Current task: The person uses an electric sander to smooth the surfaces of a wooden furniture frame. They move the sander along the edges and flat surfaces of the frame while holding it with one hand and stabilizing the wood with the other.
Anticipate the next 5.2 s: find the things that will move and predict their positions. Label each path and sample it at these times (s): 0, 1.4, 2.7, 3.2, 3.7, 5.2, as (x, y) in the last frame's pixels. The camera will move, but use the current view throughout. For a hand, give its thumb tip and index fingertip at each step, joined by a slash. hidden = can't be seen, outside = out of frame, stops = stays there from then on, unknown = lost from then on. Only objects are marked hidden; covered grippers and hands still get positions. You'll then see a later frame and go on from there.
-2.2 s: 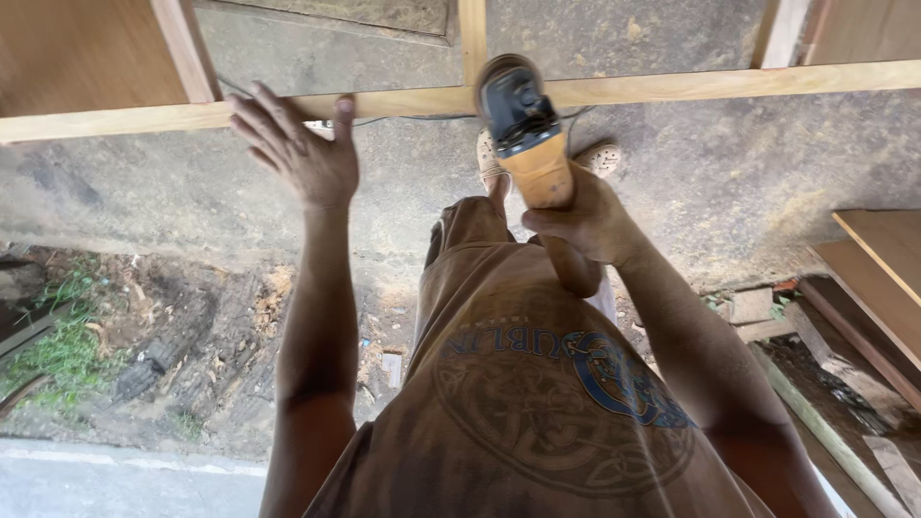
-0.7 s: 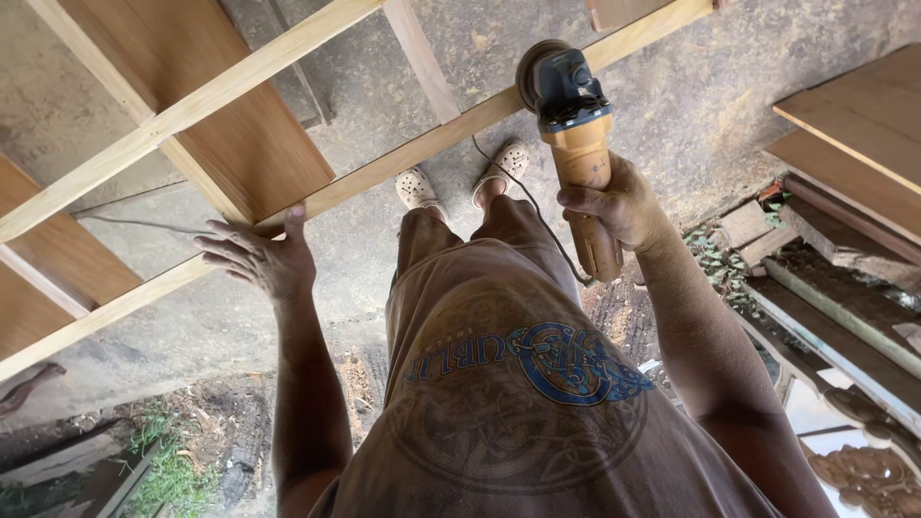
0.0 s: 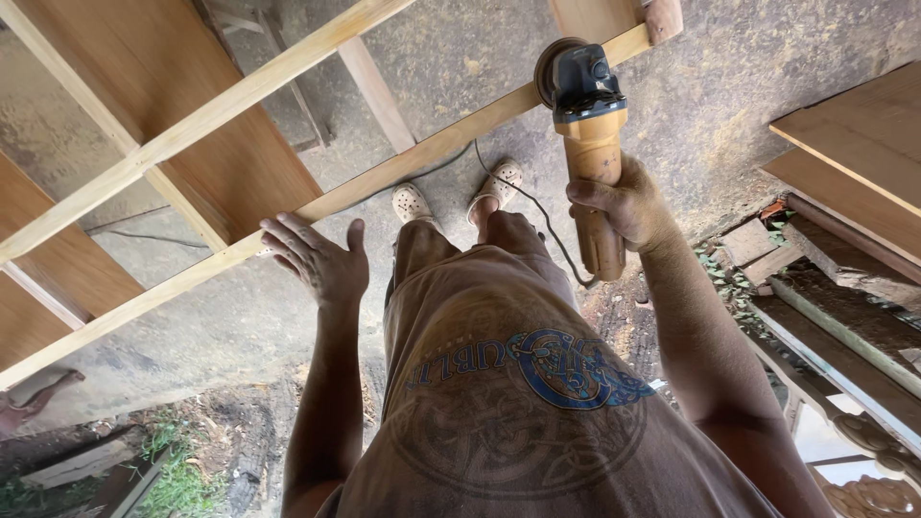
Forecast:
yellow and black corded electric sander: (591, 150) (461, 188) (432, 112) (552, 65) (497, 90) (537, 53)
left hand: (359, 221)/(278, 216) (281, 174)/(213, 137) (303, 90)/(294, 125) (302, 96)/(293, 138) (261, 94)/(261, 129) (242, 111)/(244, 137)
right hand: (570, 191)/(578, 171) (464, 242)/(467, 218) (410, 167)/(425, 129) (519, 111)/(534, 87) (483, 143)/(493, 109) (507, 96)/(524, 78)

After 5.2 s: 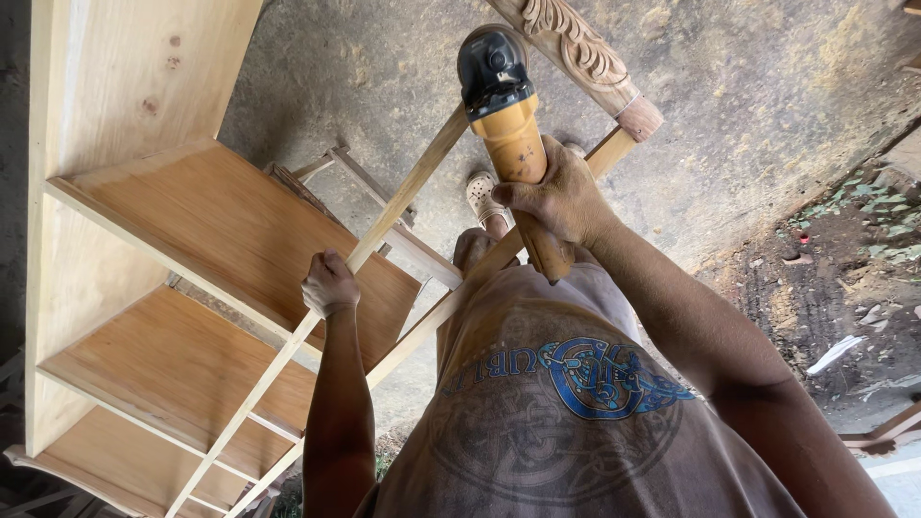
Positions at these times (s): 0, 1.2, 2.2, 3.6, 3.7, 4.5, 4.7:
yellow and black corded electric sander: (514, 144) (476, 210) (471, 194) (514, 174) (539, 147) (546, 147) (569, 108)
left hand: (327, 248)/(337, 262) (340, 236)/(343, 253) (369, 215)/(373, 226) (358, 236)/(367, 247) stops
right hand: (497, 198)/(514, 163) (475, 256)/(481, 210) (466, 244)/(471, 208) (511, 225)/(513, 188) (528, 199)/(533, 163) (537, 199)/(545, 157) (557, 164)/(565, 125)

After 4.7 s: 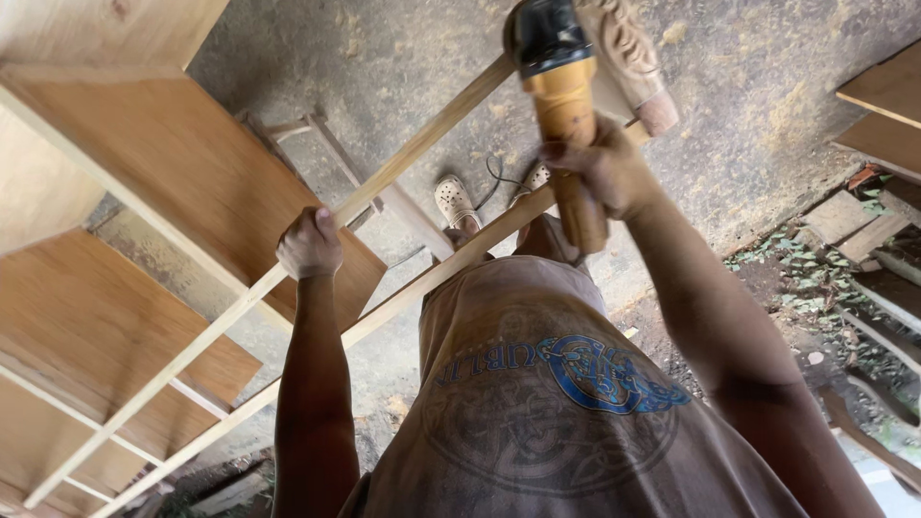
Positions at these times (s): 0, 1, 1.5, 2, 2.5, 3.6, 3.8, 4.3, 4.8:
yellow and black corded electric sander: (563, 112) (367, 251) (408, 236) (516, 187) (495, 166) (777, 247) (751, 267) (738, 262) (703, 246)
left hand: (324, 206)/(326, 216) (259, 266)/(188, 270) (224, 304)/(170, 338) (317, 254)/(263, 238) (544, 307)/(548, 270) (322, 201)/(252, 180) (316, 191)/(245, 170) (348, 215)/(286, 193) (418, 284)/(401, 275)
right hand: (546, 161)/(554, 129) (373, 292)/(377, 269) (422, 272)/(421, 256) (520, 224)/(516, 206) (490, 195)/(487, 187) (791, 242)/(759, 207) (775, 260)/(742, 230) (764, 251)/(733, 227) (723, 233)/(728, 240)

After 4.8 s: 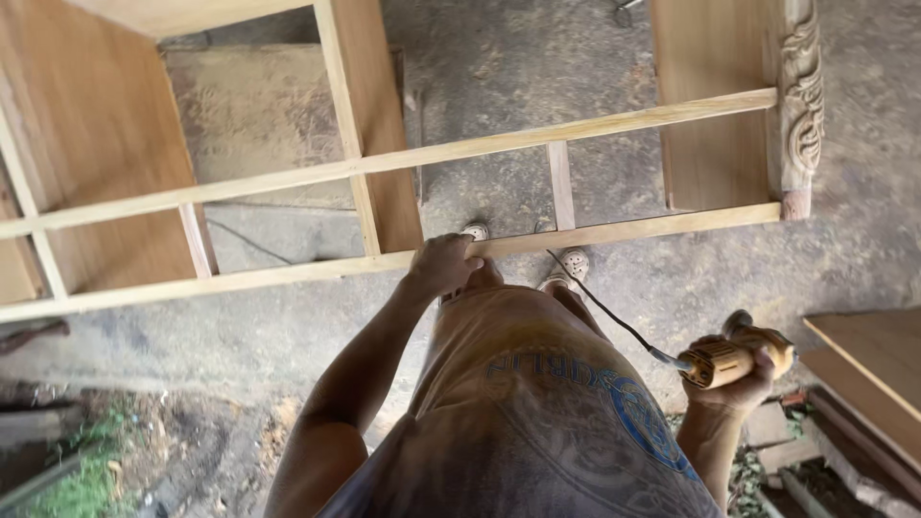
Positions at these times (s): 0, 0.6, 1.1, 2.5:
yellow and black corded electric sander: (735, 357) (753, 305) (700, 272) (289, 360)
left hand: (482, 263)/(467, 249) (459, 345)/(440, 320) (453, 385)/(443, 380) (389, 439)/(386, 432)
right hand: (757, 353)/(757, 361) (770, 282)/(747, 275) (696, 244)/(675, 246) (264, 360)/(285, 357)

